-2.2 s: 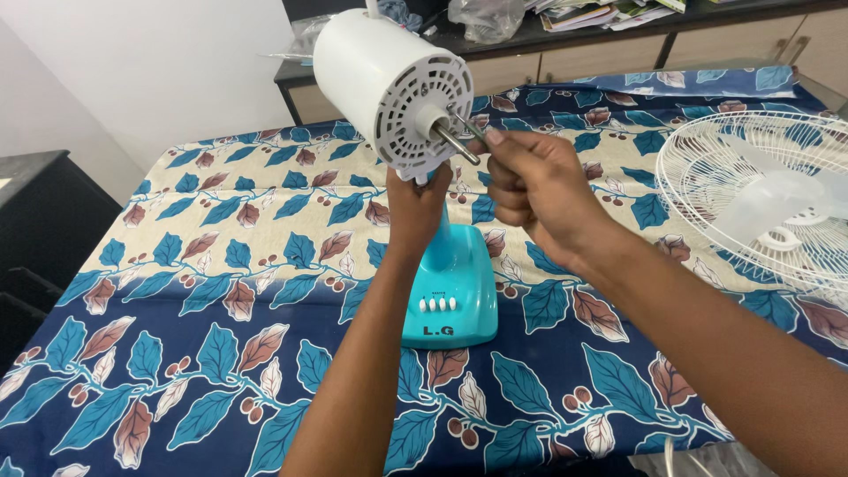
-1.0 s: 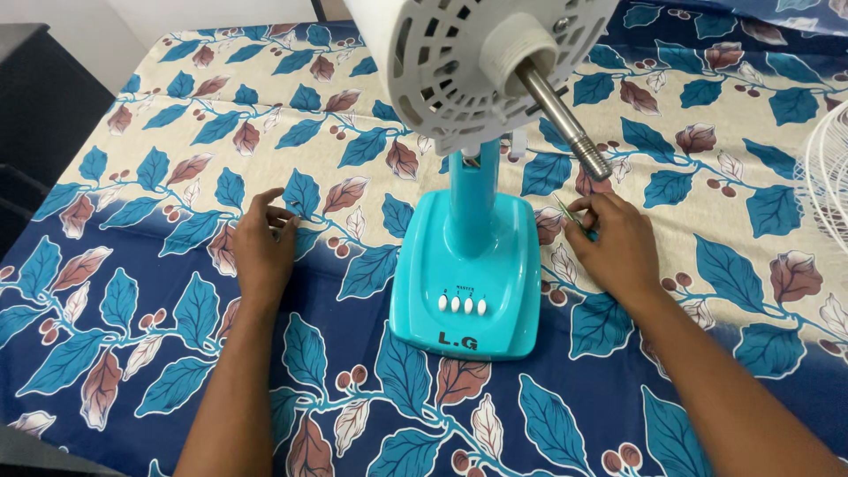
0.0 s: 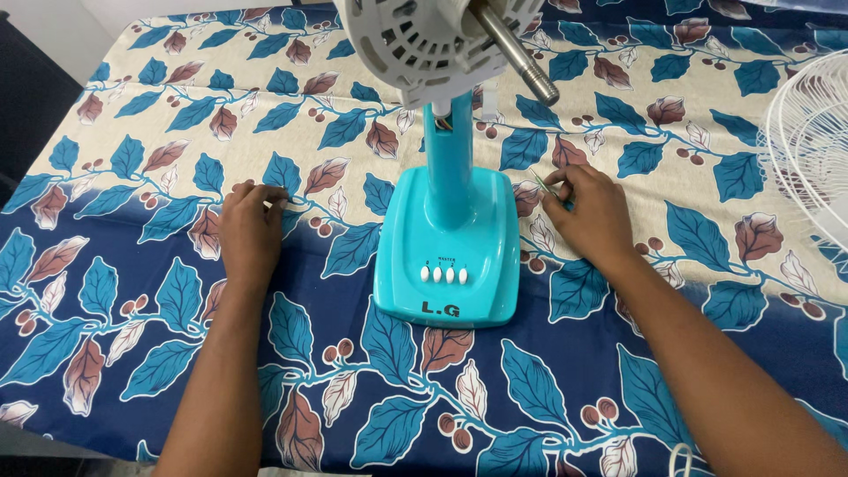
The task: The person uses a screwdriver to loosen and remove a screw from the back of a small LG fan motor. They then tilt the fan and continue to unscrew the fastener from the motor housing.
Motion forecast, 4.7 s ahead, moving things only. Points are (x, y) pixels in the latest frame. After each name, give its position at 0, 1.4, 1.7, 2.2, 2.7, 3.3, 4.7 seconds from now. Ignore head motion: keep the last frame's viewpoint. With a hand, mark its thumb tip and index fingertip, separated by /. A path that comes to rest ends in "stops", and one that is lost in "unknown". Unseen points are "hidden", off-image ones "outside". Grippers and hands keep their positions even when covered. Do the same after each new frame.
turquoise and white table fan body: (448, 146) (448, 146) (448, 146) (448, 146) (448, 146) (448, 146) (444, 126)
green screwdriver: (551, 191) (552, 196) (551, 196) (557, 195) (567, 193) (567, 193) (636, 180)
small metal screw: (282, 205) (283, 209) (283, 209) (367, 211) (486, 214) (600, 180) hidden
left hand: (282, 205)/(281, 197) (286, 209)/(280, 205) (282, 206)/(277, 201) (353, 201)/(349, 166) (493, 216)/(500, 168) (420, 185)/(409, 169) (484, 117)/(469, 101)
right hand: (545, 199)/(551, 185) (544, 203)/(550, 188) (543, 204)/(550, 189) (536, 194)/(542, 178) (502, 225)/(498, 205) (568, 167)/(571, 154) (603, 180)/(620, 175)

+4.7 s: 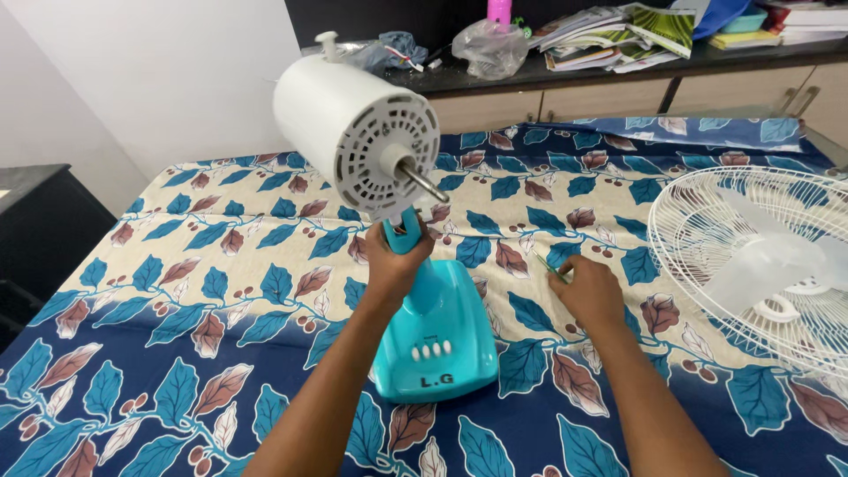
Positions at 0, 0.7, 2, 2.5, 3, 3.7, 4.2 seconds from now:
turquoise and white table fan body: (403, 238) (473, 233) (467, 242) (478, 246) (472, 242) (453, 241) (439, 243)
left hand: (434, 232)/(423, 221) (445, 201)/(443, 213) (346, 321)/(288, 243) (362, 320)/(306, 249) (367, 323)/(309, 253) (367, 324)/(301, 243) (360, 306)/(305, 252)
right hand: (549, 276)/(564, 272) (548, 269)/(558, 253) (541, 275)/(552, 263) (556, 276)/(567, 264) (552, 269)/(566, 254) (533, 278)/(557, 267) (618, 280)/(612, 271)

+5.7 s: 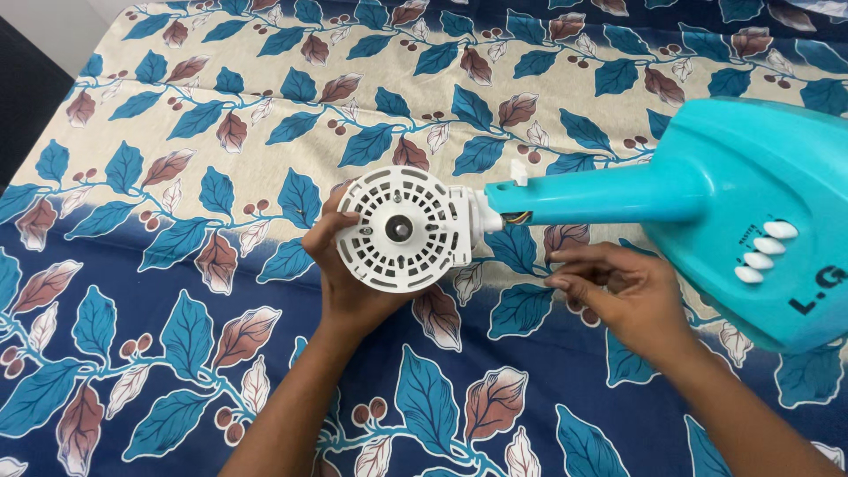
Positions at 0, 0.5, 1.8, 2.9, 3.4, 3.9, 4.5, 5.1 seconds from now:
turquoise and white table fan body: (590, 196) (595, 204) (608, 202) (603, 202) (606, 205) (612, 202) (616, 198) (596, 198)
small metal screw: (553, 276) (591, 274) (432, 221) (431, 235) (427, 233) (427, 224) (426, 213) (426, 213)
right hand: (562, 286)/(555, 258) (600, 275)/(598, 264) (444, 227)/(444, 212) (438, 240)/(440, 221) (435, 239)/(441, 220) (434, 222)/(440, 212) (442, 223)/(441, 209) (442, 246)/(439, 234)

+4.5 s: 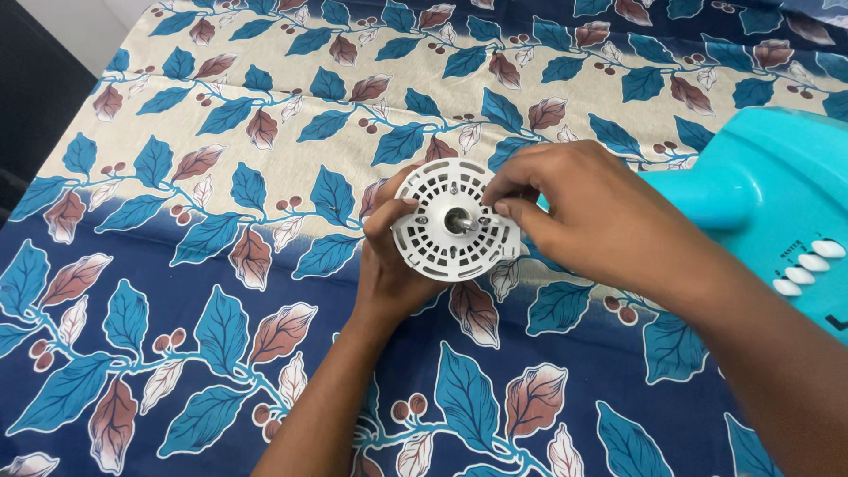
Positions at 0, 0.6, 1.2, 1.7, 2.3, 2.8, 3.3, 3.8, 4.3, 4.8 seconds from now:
turquoise and white table fan body: (669, 195) (647, 195) (637, 192) (632, 194) (607, 185) (606, 191) (629, 199) (704, 198) (710, 198) (716, 201)
green screwdriver: hidden hidden hidden hidden hidden (823, 236) outside (532, 130) (521, 152) (517, 156)
small metal screw: (484, 220) (484, 220) (484, 220) (484, 220) (484, 220) (484, 220) (484, 220) (484, 220) (479, 202) (478, 205)
left hand: (484, 253)/(409, 204) (483, 255)/(412, 204) (480, 251)/(407, 195) (472, 257)/(395, 173) (462, 258)/(394, 174) (454, 261)/(393, 181) (466, 263)/(392, 193) stops
right hand: (497, 216)/(492, 202) (494, 238)/(492, 226) (576, 330)/(574, 302) (784, 323)/(823, 290) (706, 290)/(721, 231) (793, 227)/(803, 215) outside (519, 123)/(544, 63) (522, 148)/(541, 113) (525, 149)/(537, 117)

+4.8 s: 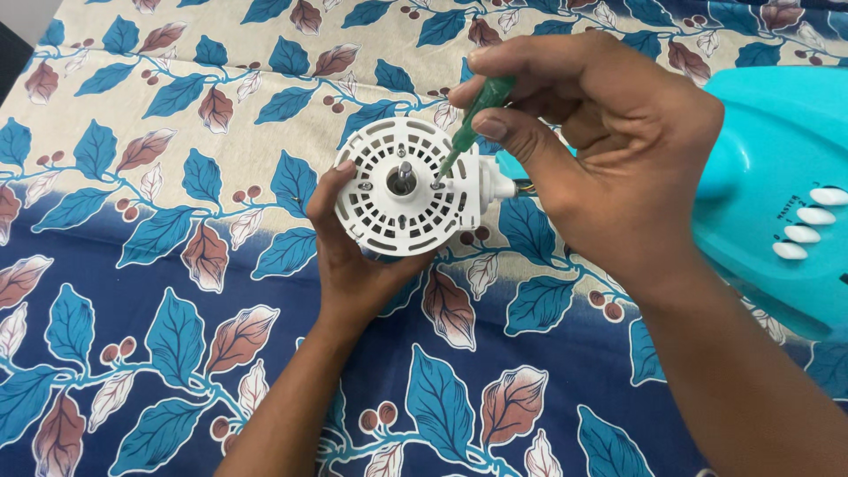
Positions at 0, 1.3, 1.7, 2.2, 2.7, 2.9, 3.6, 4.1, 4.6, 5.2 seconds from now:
turquoise and white table fan body: (709, 172) (694, 161) (696, 160) (694, 164) (698, 171) (702, 174) (686, 176) (651, 171) (687, 161) (676, 164)
green screwdriver: (472, 123) (449, 134) (445, 135) (440, 146) (461, 141) (444, 154) (452, 158) (445, 144) (461, 142) (459, 119)
right hand: (482, 114)/(492, 73) (455, 129)/(458, 82) (446, 140)/(458, 91) (444, 139)/(455, 104) (452, 140)/(487, 92) (459, 135)/(462, 114) (443, 160)/(479, 141) (430, 165)/(451, 101) (448, 153)/(472, 115) (455, 126)/(449, 69)

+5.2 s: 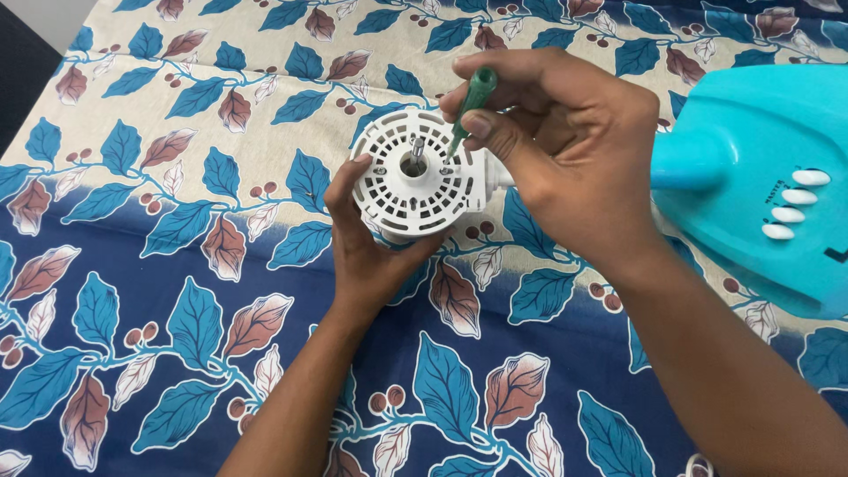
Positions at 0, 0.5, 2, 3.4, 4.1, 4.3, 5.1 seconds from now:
turquoise and white table fan body: (666, 160) (663, 161) (629, 157) (603, 163) stops
green screwdriver: (469, 113) (471, 113) (440, 136) (447, 142) stops
small metal screw: (448, 170) (448, 172) hidden (440, 162) stops
right hand: (465, 118)/(461, 69) (469, 117)/(465, 68) (435, 152)/(442, 121) (509, 108)/(462, 98) (510, 139)/(478, 108) (490, 129)/(469, 106) (491, 113)/(467, 105)

